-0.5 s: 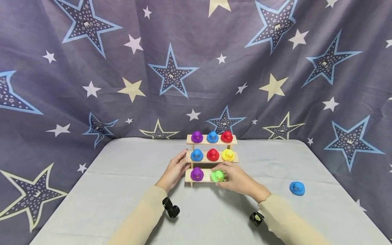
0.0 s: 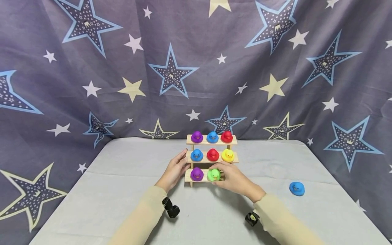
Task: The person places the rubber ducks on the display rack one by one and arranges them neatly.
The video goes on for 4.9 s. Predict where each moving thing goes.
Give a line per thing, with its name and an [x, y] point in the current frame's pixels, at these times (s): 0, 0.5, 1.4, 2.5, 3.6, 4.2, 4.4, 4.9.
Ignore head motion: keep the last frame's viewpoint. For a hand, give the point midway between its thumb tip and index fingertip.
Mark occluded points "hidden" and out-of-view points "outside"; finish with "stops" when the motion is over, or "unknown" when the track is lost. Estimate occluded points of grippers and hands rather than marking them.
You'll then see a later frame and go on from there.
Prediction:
right hand: [207, 176] [206, 175] [208, 176] [230, 177] [270, 174] [280, 176] [282, 180] [285, 185]

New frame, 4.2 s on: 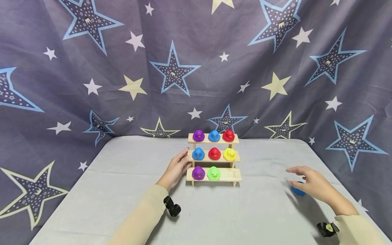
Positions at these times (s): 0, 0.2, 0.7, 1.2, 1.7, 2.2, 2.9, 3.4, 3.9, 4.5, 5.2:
blue rubber duck: [298, 189] [298, 189] [299, 187] [299, 187] [299, 187] [298, 183] [289, 178] [270, 177] [250, 176] [236, 176] [233, 174]
right hand: [282, 176] [284, 179] [287, 184] [288, 186] [289, 185] [287, 181] [278, 178] [261, 177] [243, 177] [230, 177] [227, 175]

